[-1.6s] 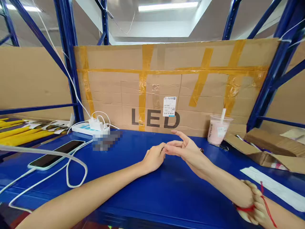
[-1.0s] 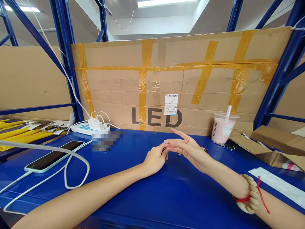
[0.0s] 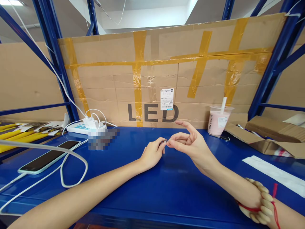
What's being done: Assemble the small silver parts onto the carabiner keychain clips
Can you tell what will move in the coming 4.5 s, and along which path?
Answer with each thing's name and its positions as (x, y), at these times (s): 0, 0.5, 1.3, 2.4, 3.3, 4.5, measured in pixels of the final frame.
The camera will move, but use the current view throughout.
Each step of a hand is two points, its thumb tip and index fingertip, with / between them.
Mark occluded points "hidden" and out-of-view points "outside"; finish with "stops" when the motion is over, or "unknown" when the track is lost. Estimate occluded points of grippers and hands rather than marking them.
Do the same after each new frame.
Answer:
red metal keychain barrel: (162, 142) (162, 142) (162, 143) (162, 143) (162, 143) (168, 147)
small silver metal part: (167, 141) (166, 142) (166, 141) (164, 141) (166, 141) (171, 146)
left hand: (164, 142)/(168, 147) (166, 143)/(171, 143) (164, 143)/(168, 146) (165, 142)/(168, 146) (164, 141)/(167, 145) (169, 148)/(173, 153)
right hand: (170, 141)/(174, 123) (168, 147)/(172, 127) (169, 140)/(169, 124) (169, 137)/(170, 125) (171, 134)/(172, 130) (171, 146)/(172, 144)

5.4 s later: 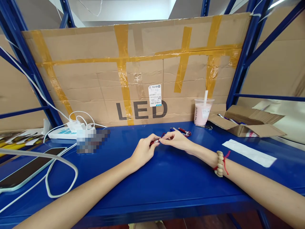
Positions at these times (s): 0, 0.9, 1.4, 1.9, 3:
red metal keychain barrel: (154, 142) (152, 138) (152, 138) (153, 138) (152, 136)
left hand: (158, 142)/(162, 141) (156, 137)/(159, 139) (155, 137)/(158, 139) (156, 139)/(160, 141) (156, 136)/(158, 137)
right hand: (159, 140)/(160, 143) (162, 132)/(160, 130) (165, 132)/(163, 130) (157, 136)/(156, 136) (163, 141)/(165, 141)

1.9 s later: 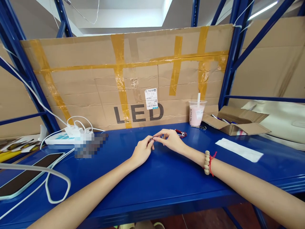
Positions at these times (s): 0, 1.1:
small silver metal part: (153, 138) (161, 142)
right hand: (154, 138)/(153, 138) (160, 142)/(162, 142)

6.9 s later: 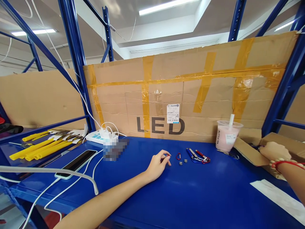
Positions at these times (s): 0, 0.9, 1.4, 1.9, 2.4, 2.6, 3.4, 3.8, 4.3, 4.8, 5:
red metal keychain barrel: (164, 157) (164, 156) (166, 158) (170, 161) (172, 165) (174, 169) (173, 165) (171, 163) (171, 162) (174, 170) (173, 170)
small silver metal part: hidden hidden (198, 137) (181, 156) (179, 165) (180, 170) (178, 165) (176, 163) (176, 162) (178, 169) (178, 171)
left hand: (170, 156)/(172, 157) (170, 156)/(171, 156) (172, 157)/(173, 157) (175, 162)/(177, 162) (176, 167)/(179, 167) (177, 170)/(179, 172) (176, 166)/(180, 167) (174, 164)/(177, 165) (173, 163)/(177, 163) (175, 170)/(176, 173) (176, 172)/(176, 174)

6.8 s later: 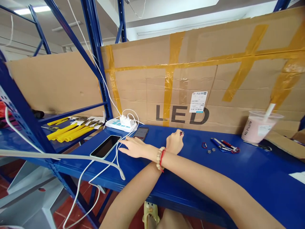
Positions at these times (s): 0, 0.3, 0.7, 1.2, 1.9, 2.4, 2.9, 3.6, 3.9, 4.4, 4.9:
red metal keychain barrel: (182, 133) (179, 132) (175, 131) (176, 133) (177, 133) (181, 135) (184, 137) (186, 139) (186, 141) stops
small silver metal part: (183, 132) (180, 131) (176, 130) hidden hidden (183, 134) (186, 137) (188, 138) (189, 141) stops
left hand: (182, 135)/(183, 134) (179, 133)/(179, 132) (176, 133)/(175, 132) (177, 135)/(176, 133) (178, 135)/(177, 135) (181, 137)/(181, 136) (185, 139)/(185, 138) (186, 140)/(188, 139) (186, 142)/(188, 143) (186, 143)/(186, 146) (184, 144)/(186, 144)
right hand: (120, 149)/(119, 140) (106, 153)/(110, 143) (135, 139)/(134, 129) (141, 140)/(138, 135) (125, 138)/(125, 131) (188, 135)/(187, 134) (189, 137)/(189, 138) (187, 137)/(189, 140) (187, 139)/(192, 146) (187, 141)/(192, 149) (184, 142)/(189, 149)

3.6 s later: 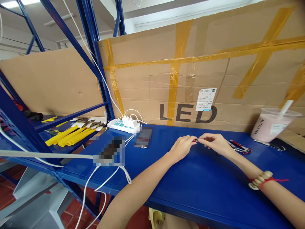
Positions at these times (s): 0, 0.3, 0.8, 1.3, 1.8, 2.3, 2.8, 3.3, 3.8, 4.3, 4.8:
small silver metal part: (197, 140) (199, 144) (198, 144) (196, 144) (194, 141) (196, 143) (198, 144) (201, 147) (198, 146) (199, 145) (198, 143)
left hand: (196, 142)/(197, 140) (195, 145)/(197, 146) (195, 146)/(195, 149) (192, 146)/(195, 146) (191, 144)/(193, 142) (193, 144)/(195, 143) (195, 146)/(196, 146) (197, 148)/(198, 150) (197, 148)/(198, 148) (196, 147)/(200, 146) (195, 144)/(198, 144)
right hand: (197, 140)/(198, 142) (198, 142)/(202, 148) (197, 144)/(202, 152) (194, 145)/(199, 152) (196, 144)/(196, 142) (198, 143)/(197, 143) (199, 144)/(199, 144) (201, 146)/(201, 147) (198, 146)/(200, 147) (199, 146)/(200, 147) (197, 143)/(199, 145)

